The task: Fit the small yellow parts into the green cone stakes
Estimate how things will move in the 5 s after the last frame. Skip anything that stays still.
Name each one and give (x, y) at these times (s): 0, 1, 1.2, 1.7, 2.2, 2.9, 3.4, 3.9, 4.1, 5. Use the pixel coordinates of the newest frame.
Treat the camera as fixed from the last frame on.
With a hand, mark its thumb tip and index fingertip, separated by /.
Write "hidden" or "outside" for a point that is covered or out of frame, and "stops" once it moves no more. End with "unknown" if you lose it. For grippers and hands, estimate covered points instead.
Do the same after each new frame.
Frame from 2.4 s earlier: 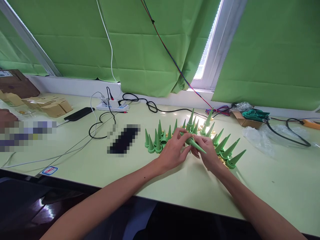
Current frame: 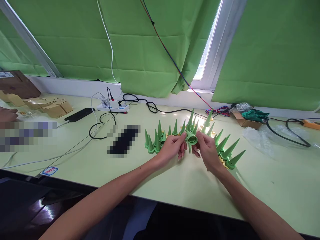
left hand: (188, 133)/(183, 151) (190, 136)/(187, 151) (192, 138)/(185, 150) (192, 143)/(182, 151) (190, 142)/(188, 145) (191, 140)/(186, 145) (193, 139)/(186, 145) (192, 137)/(188, 145) (191, 137)/(188, 145) (193, 141)/(187, 146)
right hand: (197, 131)/(198, 145) (192, 135)/(195, 149) (192, 134)/(197, 149) (191, 134)/(198, 150) (193, 132)/(198, 148) (190, 135)/(197, 147) stops

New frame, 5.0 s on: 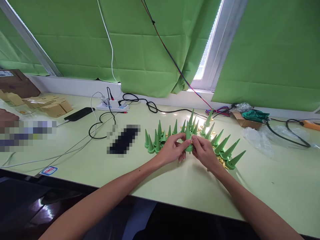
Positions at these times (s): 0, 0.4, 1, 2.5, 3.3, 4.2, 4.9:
left hand: (193, 141)/(187, 146) (193, 145)/(189, 149) (192, 145)/(188, 149) (192, 140)/(189, 147) (193, 143)/(185, 147) (193, 140)/(189, 147) (192, 137)/(188, 140)

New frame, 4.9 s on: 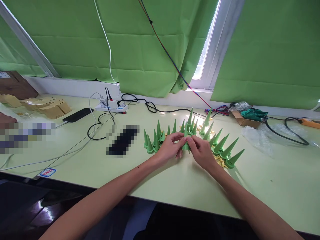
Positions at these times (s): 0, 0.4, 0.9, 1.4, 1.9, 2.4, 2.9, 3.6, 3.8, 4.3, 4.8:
left hand: (191, 137)/(187, 140) (187, 133)/(180, 146) (185, 133)/(177, 147) (185, 134)/(177, 147) (185, 134)/(177, 147) (185, 132)/(176, 146) (187, 134)/(181, 145) (189, 143)/(182, 148) (188, 143)/(184, 147) (177, 143)/(182, 137) (174, 146)/(177, 148)
right hand: (188, 138)/(195, 149) (183, 143)/(193, 151) (181, 146)/(192, 152) (180, 148)/(191, 153) (180, 148)/(191, 153) (180, 147)/(192, 154) (180, 146)/(191, 152) (194, 133)/(192, 137) (194, 136)/(191, 135) (195, 138)/(189, 136) (192, 139)/(187, 138)

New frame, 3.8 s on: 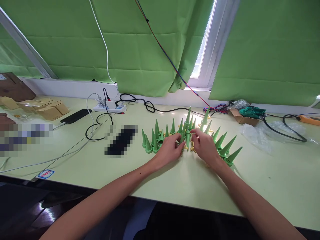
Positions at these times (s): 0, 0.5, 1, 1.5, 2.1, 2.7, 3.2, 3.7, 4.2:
left hand: (187, 142)/(182, 147) (176, 142)/(181, 136) (173, 145)/(176, 148) (174, 147)/(175, 151) (176, 148)/(178, 152) (178, 140)/(184, 134) (182, 139)/(189, 131) (185, 143)/(193, 130) (185, 146)/(193, 132)
right hand: (193, 135)/(189, 134) (194, 137)/(188, 135) (190, 138)/(186, 137) (189, 139)/(185, 139) (188, 141)/(185, 140) (188, 140)/(183, 140) (188, 140)/(184, 139) (187, 138)/(189, 132) (189, 135)/(191, 134)

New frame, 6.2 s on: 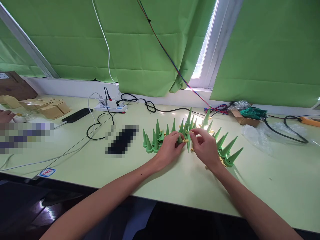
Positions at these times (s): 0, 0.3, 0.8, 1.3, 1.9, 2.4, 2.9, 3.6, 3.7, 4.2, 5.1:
left hand: (185, 142)/(184, 143) (183, 138)/(183, 139) (182, 137)/(185, 136) (182, 137)/(186, 136) (182, 138)/(186, 136) (184, 139)/(188, 137) (185, 141)/(188, 142) (184, 141)/(188, 142) (184, 140)/(187, 141) (184, 142)/(188, 143) (182, 142)/(185, 145)
right hand: (191, 133)/(190, 134) (191, 133)/(191, 135) (190, 134)/(190, 136) (190, 135)/(189, 136) (189, 135)/(188, 136) (189, 135)/(188, 137) (189, 134)/(191, 142) (191, 132)/(195, 145) (191, 132)/(193, 142) (188, 135)/(190, 142) (187, 137)/(188, 141)

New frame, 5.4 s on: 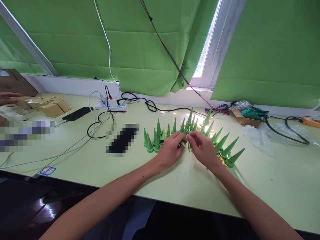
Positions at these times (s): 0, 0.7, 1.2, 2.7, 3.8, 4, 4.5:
right hand: (187, 137)/(188, 141) (188, 135)/(195, 146) (189, 135)/(190, 141) (189, 135)/(189, 142) (190, 134)/(193, 144) (189, 135)/(190, 141) (189, 134)/(196, 144)

